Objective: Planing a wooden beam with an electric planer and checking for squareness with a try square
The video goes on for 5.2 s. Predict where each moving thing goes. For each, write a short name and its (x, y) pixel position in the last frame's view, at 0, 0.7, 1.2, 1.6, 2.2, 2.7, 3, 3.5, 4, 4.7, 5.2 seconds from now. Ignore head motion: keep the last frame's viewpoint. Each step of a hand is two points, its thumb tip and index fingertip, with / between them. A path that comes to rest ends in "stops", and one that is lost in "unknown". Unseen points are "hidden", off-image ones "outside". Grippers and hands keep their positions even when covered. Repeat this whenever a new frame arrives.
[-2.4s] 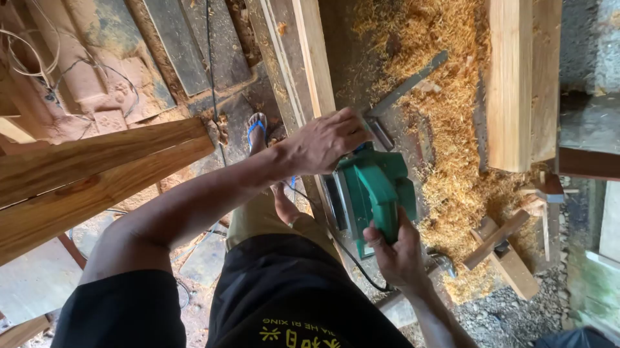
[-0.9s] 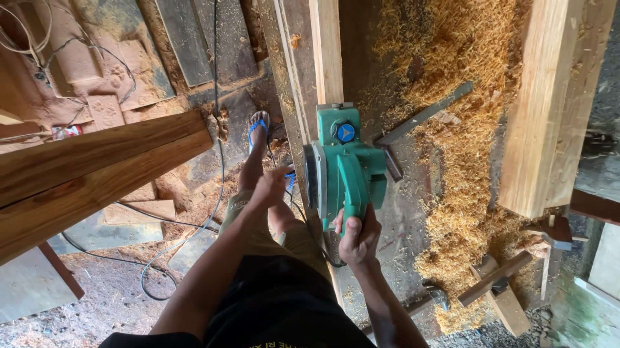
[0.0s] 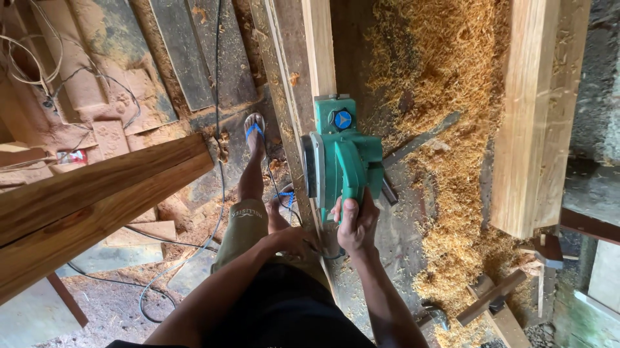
green electric planer: (342, 162) (335, 119) (327, 90) (327, 53) outside outside outside outside outside outside outside
left hand: (310, 258)/(323, 244) (301, 228)/(313, 221) (291, 203)/(303, 196) (290, 186)/(301, 180) (283, 154)/(292, 149) (280, 137)/(291, 135) (283, 119)/(294, 123) outside outside outside outside
right hand: (352, 201)/(341, 199) (345, 158)/(333, 159) (340, 129)/(326, 132) (340, 91)/(327, 98) (329, 33)/(318, 47) outside/(313, 8) outside outside outside outside outside

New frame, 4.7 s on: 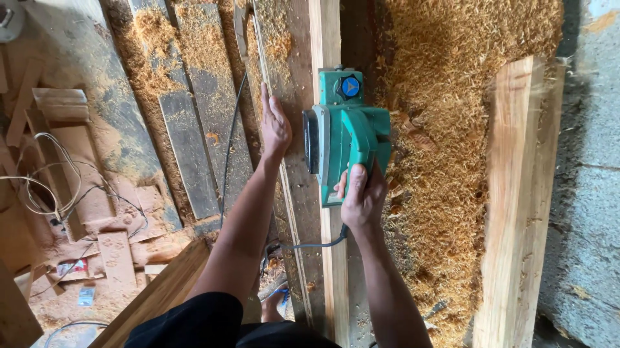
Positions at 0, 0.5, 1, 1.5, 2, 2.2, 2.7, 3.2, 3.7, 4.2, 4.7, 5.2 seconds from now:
green electric planer: (347, 134) (344, 85) (341, 32) outside outside outside outside outside outside outside outside outside
long narrow pale wooden beam: (333, 222) (333, 222) (333, 222) (333, 222) (333, 222) (333, 222) (333, 222) (333, 222) (333, 222) (333, 222) (336, 302) (359, 293)
left hand: (273, 95)/(262, 77) (269, 93)/(261, 74) (270, 93)/(262, 76) (271, 95)/(263, 79) (272, 96)/(262, 81) (271, 95)/(261, 80) (271, 94)/(260, 79) (271, 91)/(260, 74) (278, 155)/(270, 138) outside outside outside
right hand: (361, 167)/(345, 169) (358, 111)/(342, 120) (357, 49)/(339, 66) outside/(338, 14) outside outside outside outside/(356, 12) outside outside outside outside

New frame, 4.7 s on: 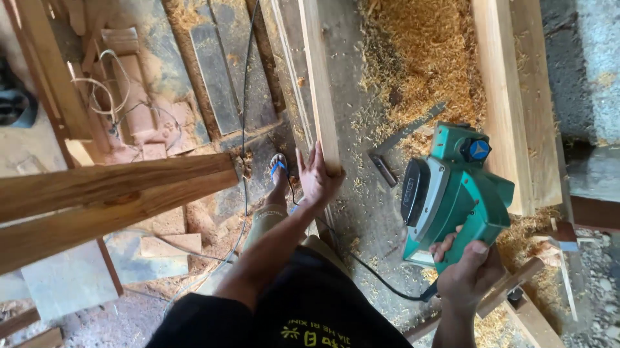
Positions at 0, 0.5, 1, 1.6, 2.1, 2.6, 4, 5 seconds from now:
green electric planer: (455, 195) (461, 204) (467, 211) (461, 212) (437, 218) (446, 220) (450, 218) (426, 228)
long narrow pale wooden beam: (321, 85) outside outside (330, 18) (318, 86) outside outside (318, 98)
left hand: (340, 169)/(317, 143) (347, 10)/outside outside (356, 9)/(332, 33) (347, 166)/(321, 140) (358, 9)/outside outside (345, 175)/(320, 146)
right hand: (481, 241)/(454, 235) (487, 243)/(458, 237) (496, 250)/(465, 242) (497, 254)/(463, 245) (459, 247)/(438, 246) (471, 248)/(443, 249) (481, 243)/(452, 239) (454, 250)/(432, 250)

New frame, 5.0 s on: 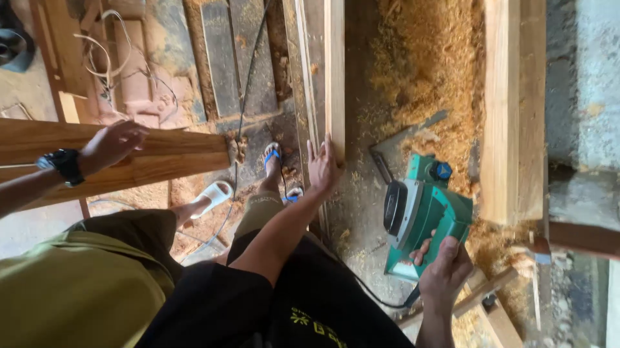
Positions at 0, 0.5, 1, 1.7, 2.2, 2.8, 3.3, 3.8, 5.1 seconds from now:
green electric planer: (426, 215) (393, 193) (350, 159) (348, 135) (347, 123) (347, 112) (346, 92) (346, 71) (347, 6)
left hand: (345, 164)/(325, 131) (310, 185)/(307, 164) (280, 190)/(284, 164) (291, 208)/(295, 200) (301, 208)/(311, 192) (318, 226)/(321, 212) (317, 212)/(323, 201) (312, 192)/(321, 186) (308, 66)/(309, 68)
right hand: (451, 237)/(429, 237) (413, 214)/(395, 212) (356, 179)/(347, 192) (353, 163)/(344, 169) (352, 148)/(343, 155) (351, 134)/(343, 141) (353, 110)/(343, 121) (352, 90)/(344, 104) (348, 25)/(342, 48)

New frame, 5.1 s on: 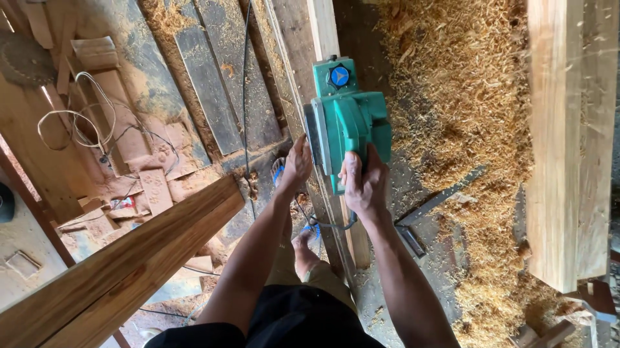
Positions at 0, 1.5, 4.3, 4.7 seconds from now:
green electric planer: (348, 122) outside (363, 219) (356, 178)
left hand: (307, 143)/(309, 136) (286, 50)/(282, 49) unknown
right hand: (353, 153)/(349, 169) (339, 23)/(331, 47) (373, 271)/(365, 272) (363, 227)/(357, 232)

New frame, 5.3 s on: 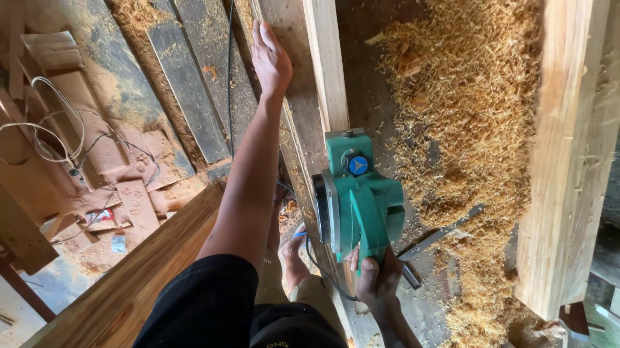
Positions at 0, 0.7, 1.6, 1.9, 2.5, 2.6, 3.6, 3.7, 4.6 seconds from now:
green electric planer: (358, 200) (352, 138) (343, 76) (338, 38) outside outside outside outside outside
left hand: (263, 26)/(255, 19) (264, 25)/(257, 19) (261, 18)/(256, 11) (263, 18)/(257, 10) (264, 19)/(257, 12) (263, 20)/(257, 12) (266, 29)/(258, 22) (266, 29)/(259, 23) (372, 316)/(348, 269)
right hand: (369, 259)/(357, 259) (363, 193)/(351, 200) (358, 127)/(344, 137) (354, 88)/(340, 104) outside outside outside unknown

